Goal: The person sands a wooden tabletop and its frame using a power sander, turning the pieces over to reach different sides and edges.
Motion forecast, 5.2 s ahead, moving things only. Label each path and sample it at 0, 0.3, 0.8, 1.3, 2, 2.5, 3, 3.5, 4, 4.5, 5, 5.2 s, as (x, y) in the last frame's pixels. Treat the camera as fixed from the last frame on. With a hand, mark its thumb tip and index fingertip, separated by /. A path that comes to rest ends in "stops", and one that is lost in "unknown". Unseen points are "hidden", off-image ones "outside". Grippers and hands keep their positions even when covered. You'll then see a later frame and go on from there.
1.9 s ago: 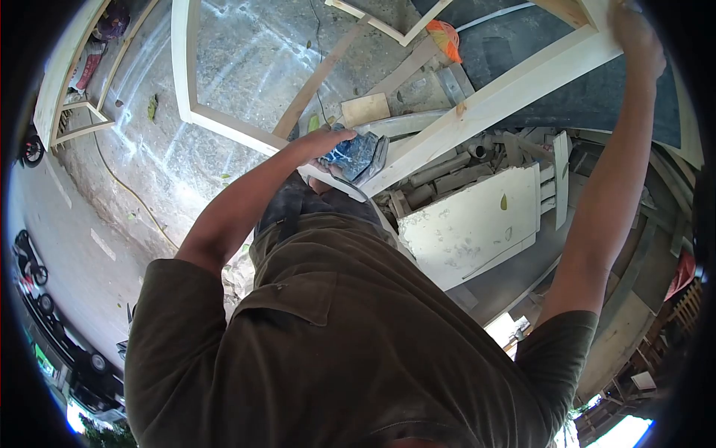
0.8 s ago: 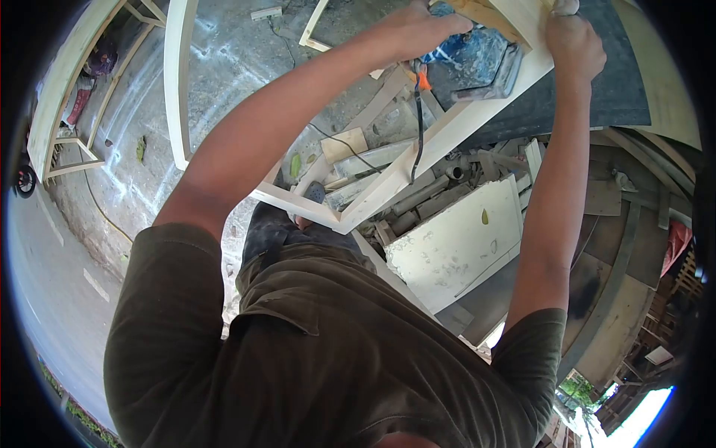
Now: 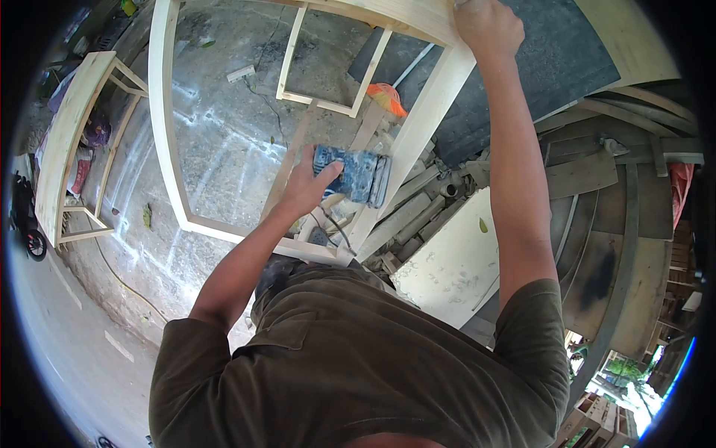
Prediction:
blue power sander: (352, 176) (437, 86) (462, 155) (463, 150) (495, 45) (490, 32) (496, 41) outside (439, 135) (398, 250) (412, 221) (403, 231)
light pine table: (336, 22) (340, 4) (387, 5) (387, 5) outside outside outside outside outside outside (277, 81) (247, 118)
left hand: (339, 165)/(321, 147) (431, 97)/(396, 39) (444, 182)/(487, 154) (429, 167)/(466, 113) outside outside outside outside outside outside (229, 118)/(197, 96) (223, 198)/(180, 192)
right hand: outside/(474, 8) outside/(465, 11) (516, 175)/(527, 156) (425, 167)/(490, 139) (484, 51)/(543, 47) (485, 40)/(545, 39) (493, 44)/(555, 52) outside (419, 156)/(471, 140) (392, 258)/(424, 258) (410, 214)/(428, 216) (386, 211)/(405, 210)

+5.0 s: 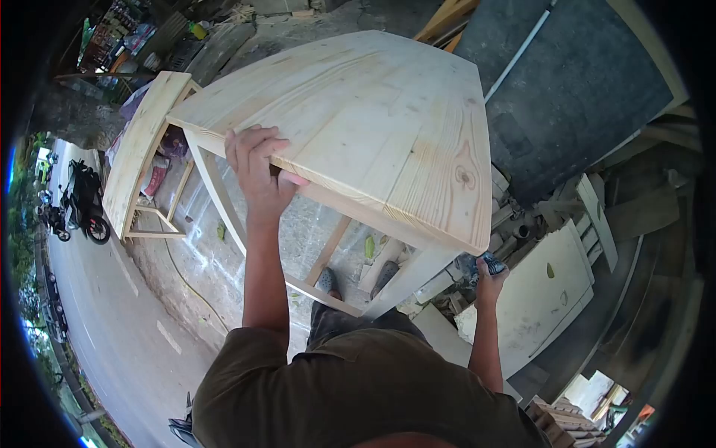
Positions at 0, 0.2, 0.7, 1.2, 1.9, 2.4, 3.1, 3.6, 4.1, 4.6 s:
blue power sander: (481, 267) (471, 276) (449, 295) (430, 310) (439, 280) (350, 224) (231, 247) (193, 313) (195, 322) (211, 325)
light pine table: (358, 134) (328, 163) (287, 235) (294, 237) (278, 224) (239, 192) (220, 219) (204, 225) (202, 245) (222, 300)
left hand: (313, 168)/(282, 143) (304, 235)/(262, 223) (275, 311)/(292, 299) (267, 319)/(274, 311) (323, 305)/(322, 282) (206, 298)/(195, 290) (179, 282)/(187, 285) (183, 276)/(187, 274) (182, 268)/(184, 261) (185, 293)/(187, 283)
right hand: (480, 260)/(497, 262) (457, 254)/(476, 254) (416, 268)/(437, 269) (431, 304)/(453, 305) (437, 275)/(463, 274) (350, 228)/(371, 201) (241, 260)/(237, 239) (203, 324)/(192, 312) (205, 327)/(192, 318) (212, 327)/(204, 322)

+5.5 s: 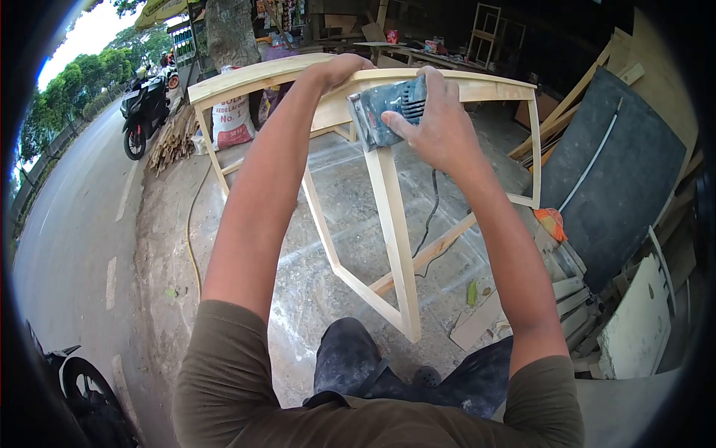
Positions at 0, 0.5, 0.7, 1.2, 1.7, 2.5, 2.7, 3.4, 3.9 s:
blue power sander: (388, 112) (393, 122) (389, 112) (383, 94) (392, 92) (386, 108) (373, 115) (379, 105) (375, 109)
light pine table: (380, 162) (381, 166) (379, 161) (374, 147) (374, 146) (377, 161) stops
left hand: (374, 70)/(378, 78) (375, 68)/(382, 76) (371, 67)/(378, 73) (367, 64)/(374, 70) (364, 66)/(369, 69) (364, 66)/(371, 72) (363, 67)/(372, 69) (365, 67)/(372, 70) (365, 57)/(361, 66)
right hand: (390, 115)/(425, 75) (395, 121)/(428, 85) (391, 117)/(423, 78) (381, 92)/(417, 59) (384, 87)/(419, 57) (390, 110)/(420, 69) (379, 118)/(404, 71) (380, 105)/(409, 70) (379, 113)/(405, 78)

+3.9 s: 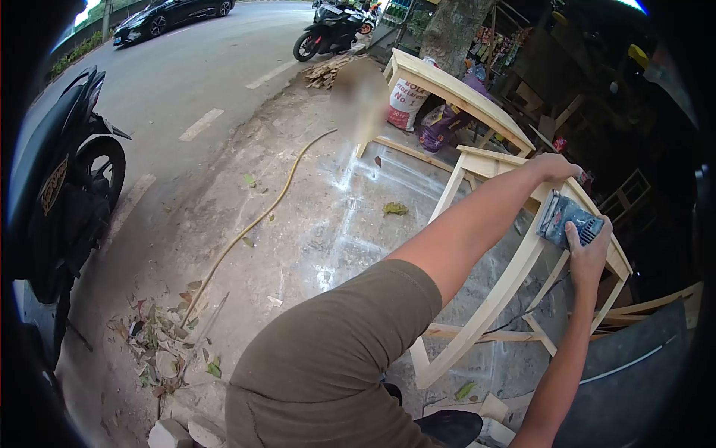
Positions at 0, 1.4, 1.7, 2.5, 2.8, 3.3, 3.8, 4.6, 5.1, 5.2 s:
blue power sander: (568, 223) (455, 376) (489, 343) (459, 373) (483, 342) (559, 230) (585, 226) (578, 226) (583, 228) (583, 230)
light pine table: (526, 252) (479, 263) (474, 258) (467, 243) (492, 228) (510, 268) (544, 237) (536, 242) stops
left hand: (577, 176)/(565, 175) (540, 149)/(542, 136) (541, 149)/(537, 122) (538, 138)/(530, 118) (546, 149)/(534, 120) (564, 152)/(560, 164) (575, 163)/(571, 183) (568, 159)/(570, 178) stops
right hand: (570, 229)/(597, 220) (442, 384)/(471, 380) (478, 349)/(509, 343) (443, 384)/(470, 377) (466, 354)/(496, 344) (552, 230)/(585, 221) (588, 222)/(613, 224) (582, 217)/(609, 219) (588, 219)/(613, 226) (584, 227)/(613, 225)

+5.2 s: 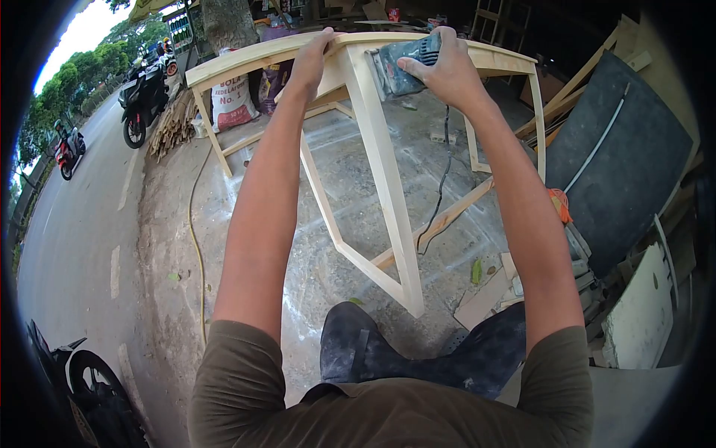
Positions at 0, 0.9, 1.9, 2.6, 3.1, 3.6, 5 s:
blue power sander: (406, 65) (393, 67) (398, 75) (385, 71) (387, 65) (371, 65) (380, 89)
light pine table: (369, 118) (377, 124) (380, 130) (378, 135) (373, 130) (373, 127) (383, 151)
left hand: (328, 30)/(346, 38) (336, 35)/(352, 39) (340, 42)/(355, 41) (337, 45)/(350, 40) (318, 30)/(348, 40) (317, 30)/(345, 40) (339, 47)/(349, 45)
right hand: (401, 62)/(439, 31) (388, 58)/(434, 36) (404, 31)/(418, 69) (386, 27)/(402, 60) (386, 19)/(407, 49) (362, 27)/(394, 64) (393, 85)/(418, 39)

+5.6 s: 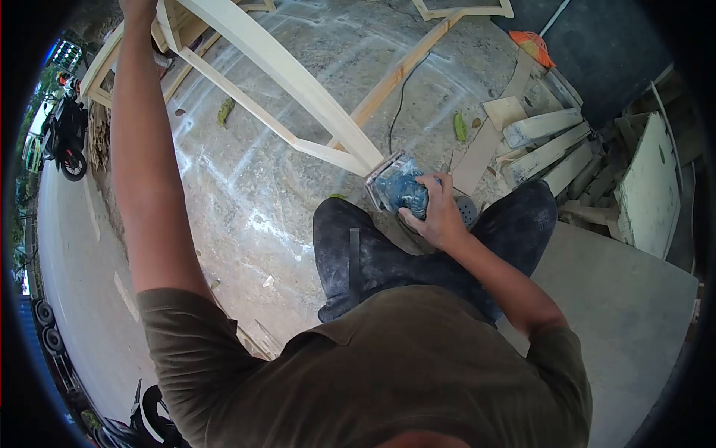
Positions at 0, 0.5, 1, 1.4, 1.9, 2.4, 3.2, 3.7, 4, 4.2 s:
blue power sander: (401, 187) (402, 183) (403, 179) (422, 167) (397, 155) (358, 144) (360, 150) (404, 166) (395, 124) (349, 51)
light pine table: (274, 62) (276, 73) (277, 82) (224, 118) (222, 136) (249, 142) (269, 127) (279, 98) (269, 54) (261, 26)

